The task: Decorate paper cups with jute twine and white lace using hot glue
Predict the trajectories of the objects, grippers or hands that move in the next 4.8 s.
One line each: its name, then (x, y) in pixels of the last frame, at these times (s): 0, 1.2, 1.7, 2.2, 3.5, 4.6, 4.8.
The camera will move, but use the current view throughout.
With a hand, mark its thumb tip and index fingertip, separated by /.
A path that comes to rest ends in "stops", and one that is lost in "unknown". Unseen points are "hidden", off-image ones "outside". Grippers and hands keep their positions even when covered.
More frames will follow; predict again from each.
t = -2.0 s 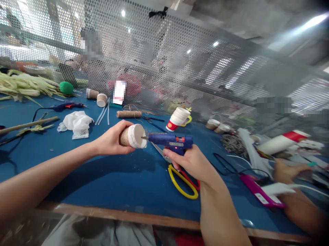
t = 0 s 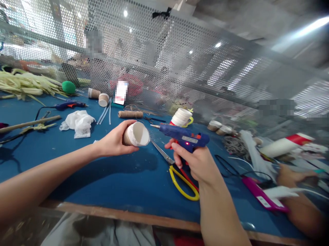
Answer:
paper cup wrapped in jute twine with white lace trim: (136, 135) (135, 133) (134, 130) (133, 128) (133, 131) (135, 132) (136, 132)
blue hot glue gun with red trigger: (185, 137) (176, 139) stops
left hand: (138, 149)/(137, 123) (139, 148)/(133, 125) (138, 145)/(132, 123) (137, 142)/(130, 121) (137, 146)/(132, 122) (139, 148)/(140, 127) (139, 148)/(139, 127)
right hand: (171, 142)/(170, 143) (162, 144)/(169, 160) (162, 144)/(169, 158) (163, 144)/(167, 157) (162, 144)/(169, 158) (163, 142)/(161, 153) (162, 144)/(162, 151)

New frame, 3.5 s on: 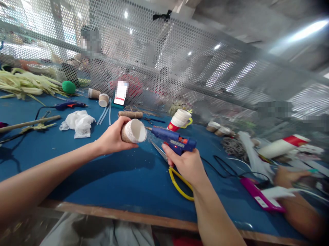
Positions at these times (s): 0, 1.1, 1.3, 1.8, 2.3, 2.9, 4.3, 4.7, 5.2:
paper cup wrapped in jute twine with white lace trim: (134, 131) (136, 133) (136, 133) (136, 137) (136, 137) stops
left hand: (137, 146)/(132, 123) (140, 149)/(140, 127) (139, 148)/(140, 128) (138, 151)/(138, 131) (137, 152)/(137, 133) (139, 152)/(137, 134) (136, 153)/(137, 136) (135, 155)/(137, 138) (135, 155)/(136, 133)
right hand: (163, 145)/(169, 158) (163, 143)/(162, 153) (162, 144)/(162, 152) (163, 148)/(166, 157) (165, 150)/(169, 158) (164, 150)/(171, 158) (163, 152)/(174, 163) (164, 153)/(177, 164) (168, 149)/(174, 160)

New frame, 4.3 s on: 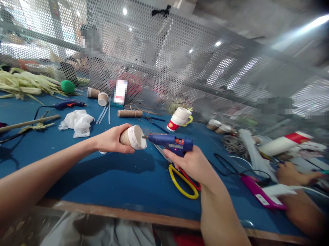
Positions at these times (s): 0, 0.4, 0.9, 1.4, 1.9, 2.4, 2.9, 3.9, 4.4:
paper cup wrapped in jute twine with white lace trim: (133, 137) (133, 139) (134, 138) (134, 138) (136, 136) (134, 130) (134, 131) (134, 135) (134, 136)
blue hot glue gun with red trigger: (173, 142) (173, 143) (179, 140) (181, 140) (182, 135) (177, 135) (169, 135) (169, 139) (173, 139)
left hand: (135, 152)/(136, 134) (134, 154)/(136, 137) (134, 153)/(135, 132) (134, 154)/(136, 133) (135, 154)/(139, 131) (138, 147)/(136, 127) (139, 147)/(136, 125) (139, 149)/(136, 128) (138, 151)/(137, 132)
right hand: (163, 150)/(174, 161) (163, 151)/(176, 163) (168, 148)/(174, 159) (169, 146)/(171, 154) (173, 143)/(172, 148) (165, 141)/(165, 150) (162, 139)/(161, 145) (159, 145)/(164, 155) (162, 147)/(167, 155)

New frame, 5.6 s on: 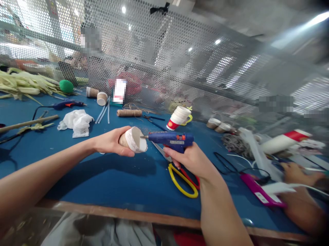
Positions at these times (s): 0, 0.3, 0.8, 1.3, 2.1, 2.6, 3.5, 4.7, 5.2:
paper cup wrapped in jute twine with white lace trim: (133, 139) (132, 138) (132, 137) (132, 138) (132, 137) (131, 138) (131, 141) (131, 136) (132, 130)
left hand: (135, 156)/(137, 139) (135, 154)/(136, 137) (135, 153)/(136, 136) (135, 153)/(135, 136) (135, 153)/(135, 137) (134, 155)/(136, 138) (132, 158)/(137, 140) (133, 153)/(134, 130) (137, 144)/(132, 124)
right hand: (163, 149)/(168, 156) (165, 147)/(172, 156) (162, 149)/(169, 155) (162, 149)/(170, 157) (162, 149)/(171, 157) (163, 149)/(175, 161) (164, 151)/(172, 159) (165, 150)/(179, 163) (165, 144)/(171, 155)

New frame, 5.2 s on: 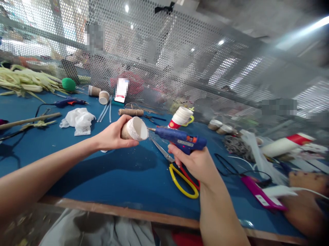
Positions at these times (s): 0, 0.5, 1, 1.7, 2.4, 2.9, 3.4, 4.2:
blue hot glue gun with red trigger: (182, 139) (179, 139) (178, 140) (178, 142) (178, 134) (181, 135) (178, 139) (177, 140)
right hand: (168, 144)/(174, 155) (166, 144)/(175, 157) (165, 145)/(174, 158) (165, 148)/(176, 160) (169, 140)/(166, 147) (169, 141)/(167, 148) (164, 146)/(167, 153) (166, 148)/(175, 160)

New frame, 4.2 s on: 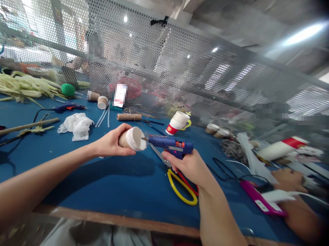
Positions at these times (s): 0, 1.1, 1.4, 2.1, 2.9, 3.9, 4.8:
paper cup wrapped in jute twine with white lace trim: (133, 139) (133, 132) (132, 131) (131, 134) (133, 132) (132, 132) (133, 138)
blue hot glue gun with red trigger: (173, 145) (177, 137) (166, 137) (165, 144) (180, 137) (168, 140) (170, 144)
left hand: (136, 153)/(134, 133) (137, 149)/(134, 126) (138, 150)/(134, 125) (137, 151)/(132, 128) (137, 145)/(135, 127) (136, 147)/(133, 127) (137, 153)/(134, 133)
right hand: (162, 153)/(172, 165) (169, 141)/(163, 149) (163, 142)/(157, 148) (156, 149)/(163, 161) (171, 141)/(165, 147) (156, 144)/(154, 152) (160, 150)/(161, 157)

